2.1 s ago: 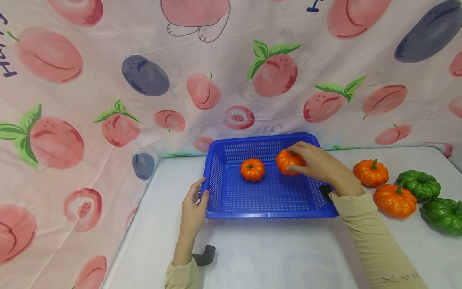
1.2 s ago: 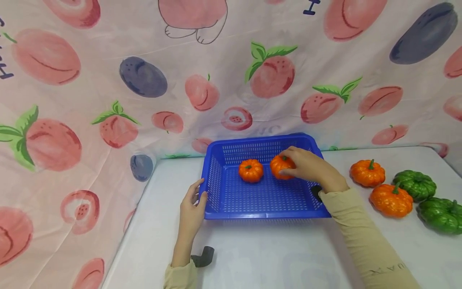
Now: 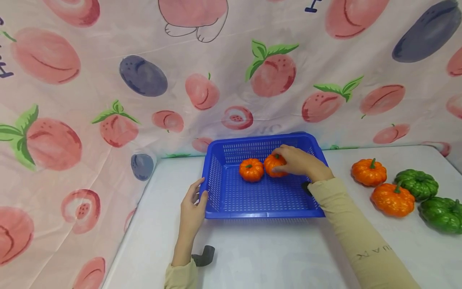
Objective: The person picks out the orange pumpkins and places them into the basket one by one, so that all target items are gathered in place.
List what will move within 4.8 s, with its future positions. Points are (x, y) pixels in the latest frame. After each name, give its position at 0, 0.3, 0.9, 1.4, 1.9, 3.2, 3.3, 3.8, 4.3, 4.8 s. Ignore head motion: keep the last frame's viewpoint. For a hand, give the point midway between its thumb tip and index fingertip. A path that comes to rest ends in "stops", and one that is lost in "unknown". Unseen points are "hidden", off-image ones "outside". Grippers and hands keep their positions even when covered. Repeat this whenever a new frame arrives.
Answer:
right hand: (273, 163) (272, 163) (271, 163) (271, 163) (272, 162) (286, 156) (288, 156) (294, 155) (305, 156) (314, 157)

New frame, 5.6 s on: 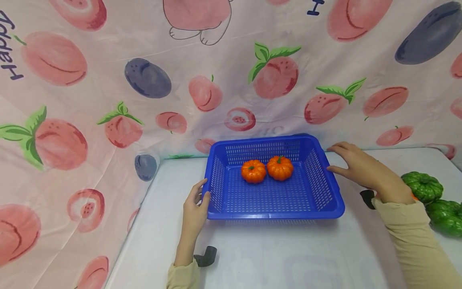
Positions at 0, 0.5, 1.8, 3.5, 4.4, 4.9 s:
right hand: (328, 160) (336, 160) (354, 165) unknown

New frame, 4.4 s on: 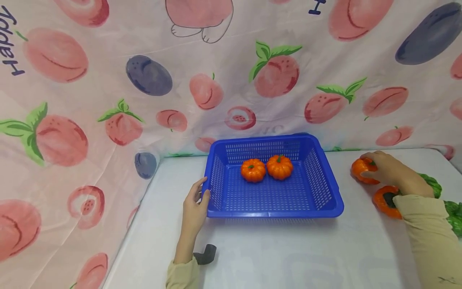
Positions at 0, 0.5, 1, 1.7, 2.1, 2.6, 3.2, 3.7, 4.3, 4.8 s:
orange pumpkin: hidden hidden (361, 169) (355, 162) (353, 159) (349, 155) (340, 153) (332, 154) (320, 157) (307, 160)

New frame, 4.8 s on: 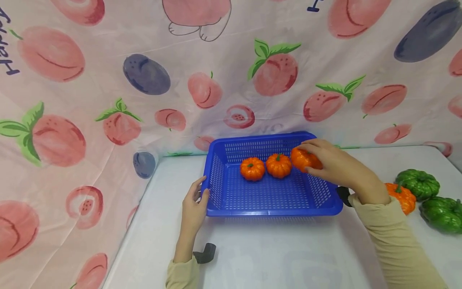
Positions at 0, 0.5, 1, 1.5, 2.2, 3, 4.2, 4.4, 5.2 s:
orange pumpkin: (306, 159) (296, 162) (288, 166) (280, 169) (271, 173) (263, 177) (259, 181) (259, 182) (258, 187)
right hand: (303, 160) (293, 164) (286, 166) (276, 171) (266, 174) (260, 177) (254, 182) (253, 182) (252, 186)

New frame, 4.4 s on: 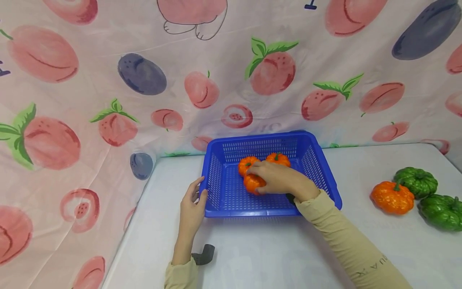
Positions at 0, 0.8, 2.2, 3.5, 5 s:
orange pumpkin: (257, 182) (256, 187) (255, 191) stops
right hand: (251, 183) (251, 186) (255, 186) (279, 182) (307, 179)

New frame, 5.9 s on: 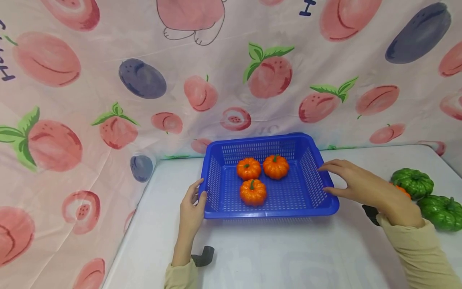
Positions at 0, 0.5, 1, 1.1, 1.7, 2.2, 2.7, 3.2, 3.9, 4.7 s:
orange pumpkin: (399, 194) (399, 194) (399, 194) (399, 194) (399, 194) (399, 194) (399, 194) (399, 194) (389, 195) (383, 194)
right hand: (321, 181) (330, 180) (340, 182) (342, 183) (351, 187) (361, 188) (368, 191) (376, 193) (377, 198) (372, 198)

